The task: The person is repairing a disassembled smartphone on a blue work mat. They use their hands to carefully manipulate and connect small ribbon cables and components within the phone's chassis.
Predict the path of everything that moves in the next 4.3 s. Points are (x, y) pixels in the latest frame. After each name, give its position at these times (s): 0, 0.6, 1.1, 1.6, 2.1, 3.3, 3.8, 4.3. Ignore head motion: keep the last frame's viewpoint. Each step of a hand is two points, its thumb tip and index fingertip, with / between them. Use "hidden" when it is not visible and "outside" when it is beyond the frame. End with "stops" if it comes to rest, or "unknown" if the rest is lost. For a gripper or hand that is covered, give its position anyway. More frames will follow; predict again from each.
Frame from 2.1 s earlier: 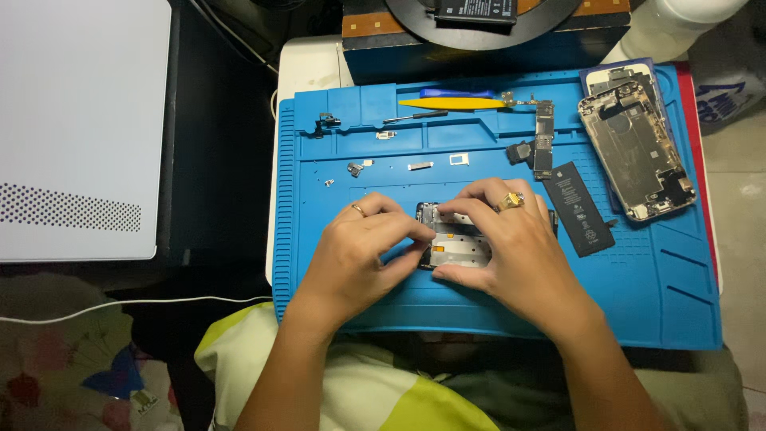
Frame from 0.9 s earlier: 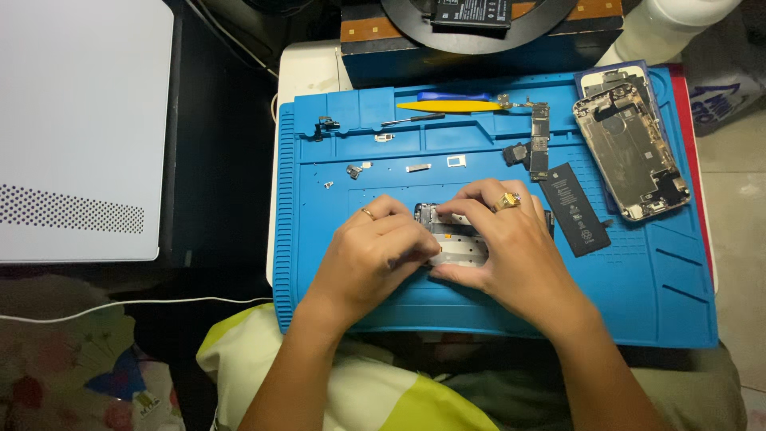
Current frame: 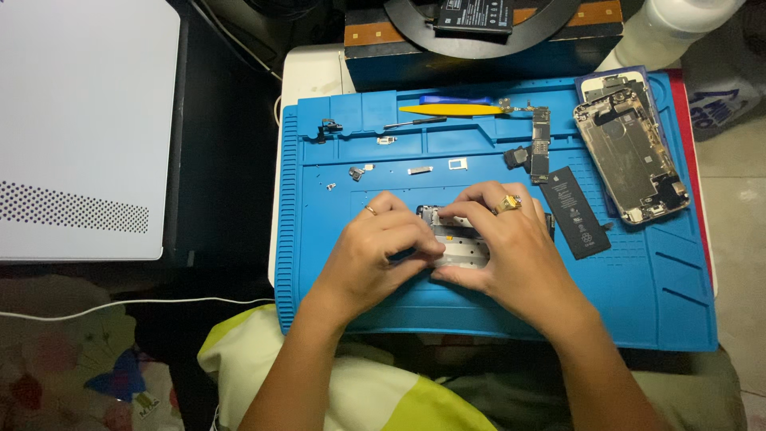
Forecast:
small blue precision screwdriver: (401, 255) (396, 252) (396, 256) (400, 256) (397, 257) (396, 257) (393, 250) (389, 242)
left hand: (439, 256)/(436, 253) (434, 254)/(439, 247) (426, 248)/(437, 251) (430, 254)/(443, 246) (432, 249)/(432, 251) (435, 248)/(435, 253) (432, 253)/(433, 243) (438, 237)/(436, 227)
right hand: (436, 278)/(441, 219) (435, 277)/(441, 219) (435, 277)/(440, 221) (435, 278)/(440, 220) (435, 276)/(440, 222) (435, 276)/(440, 220) (435, 279)/(440, 221) (440, 238)/(442, 234)

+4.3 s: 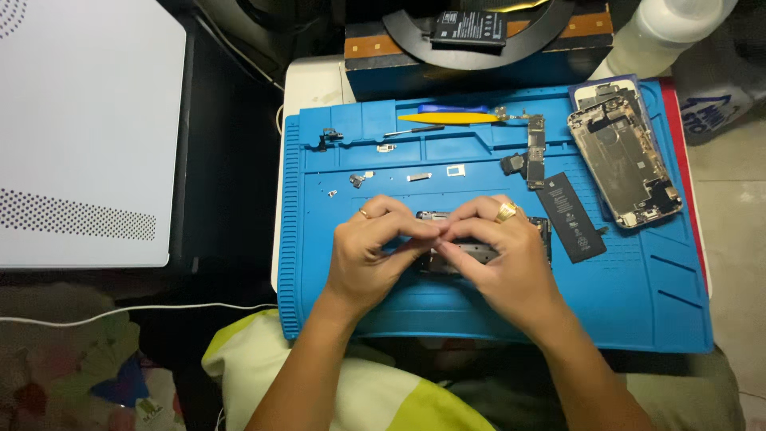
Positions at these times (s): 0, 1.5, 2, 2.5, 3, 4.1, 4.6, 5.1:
small blue precision screwdriver: (389, 247) hidden hidden (399, 226) (401, 226) (406, 242) (411, 237) (388, 225)
left hand: (437, 241)/(434, 232) (431, 200)/(430, 201) (434, 197)/(436, 197) (439, 216)/(440, 211) (440, 218)/(441, 214) (447, 220)/(455, 220) (446, 218)/(453, 216) (419, 209)/(424, 206)
right hand: (438, 242)/(440, 239) (481, 207)/(469, 206) (475, 210)/(467, 200) (457, 220)/(456, 210) (457, 220)/(458, 219) (458, 222)/(458, 223) (457, 222)/(458, 221) (440, 238)/(444, 222)

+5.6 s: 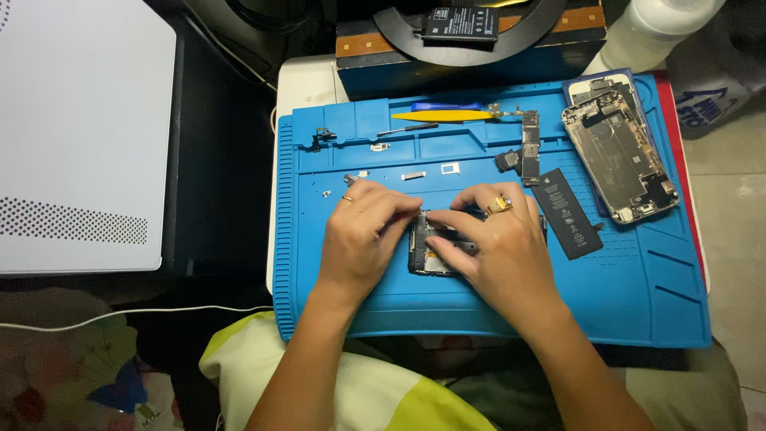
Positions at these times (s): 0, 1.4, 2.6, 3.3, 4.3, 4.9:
left hand: (413, 209)/(420, 204) (425, 211)/(427, 209) (353, 191)/(353, 190) (392, 192)/(394, 181) (419, 220)/(428, 210) (424, 224)/(430, 217)
right hand: (436, 236)/(437, 224) (436, 234)/(438, 221) (428, 237)/(429, 217) (418, 277)/(423, 210) (436, 232)/(437, 215) (437, 232)/(440, 224)

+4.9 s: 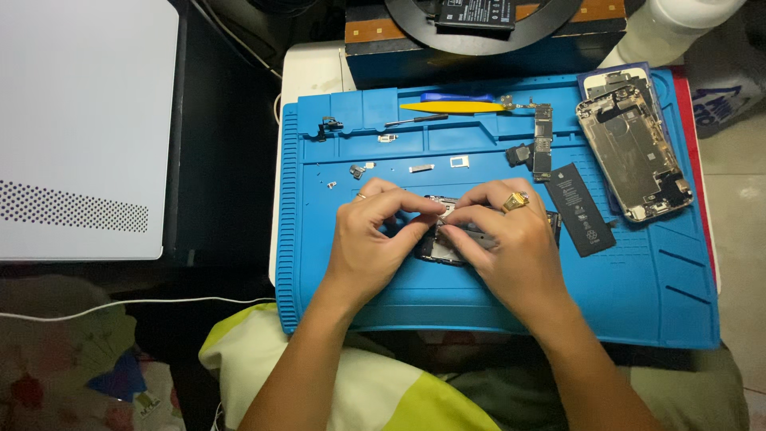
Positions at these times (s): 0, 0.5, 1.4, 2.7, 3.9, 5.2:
left hand: (432, 218)/(439, 211) (432, 217)/(441, 209) (435, 215)/(442, 208) (437, 219)/(445, 209) (417, 223)/(424, 216) (434, 230)/(430, 226)
right hand: (444, 226)/(448, 219) (448, 220)/(452, 222) (448, 221)/(454, 225) (449, 224)/(457, 225) (436, 243)/(440, 205) (438, 242)/(440, 204)

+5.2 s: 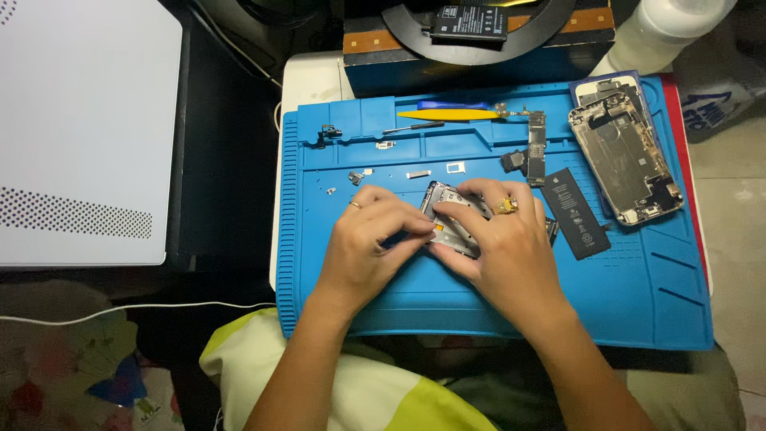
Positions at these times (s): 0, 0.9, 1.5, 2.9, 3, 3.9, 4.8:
small blue precision screwdriver: (394, 239) (391, 240) (391, 241) (396, 243) (396, 244) (393, 235) (355, 219)
left hand: (432, 233)/(428, 230) (423, 234)/(429, 225) (429, 234)/(429, 231) (421, 236)/(430, 228) (426, 234)/(430, 229) (430, 234)/(429, 224) (392, 207)/(392, 202)

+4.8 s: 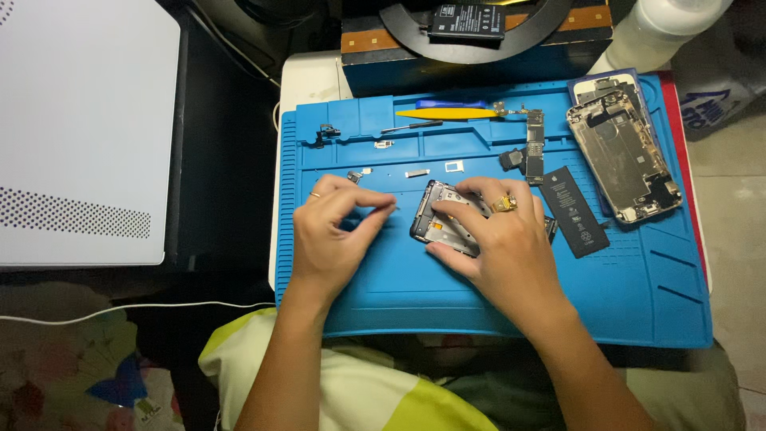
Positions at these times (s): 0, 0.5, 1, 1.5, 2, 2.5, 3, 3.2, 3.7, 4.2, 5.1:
small blue precision screwdriver: (353, 218) (353, 217) (386, 242) (386, 243) (386, 244) (386, 245) (386, 247) stops
left hand: (391, 206)/(390, 201) (389, 207)/(388, 204) (407, 237)/(412, 229) (416, 230)/(412, 230) (412, 236)/(411, 235) (413, 238)/(422, 235) (410, 239)/(419, 234) (429, 239)/(422, 238) (422, 240)/(426, 237) (420, 237)/(425, 238) (425, 241)/(432, 237)

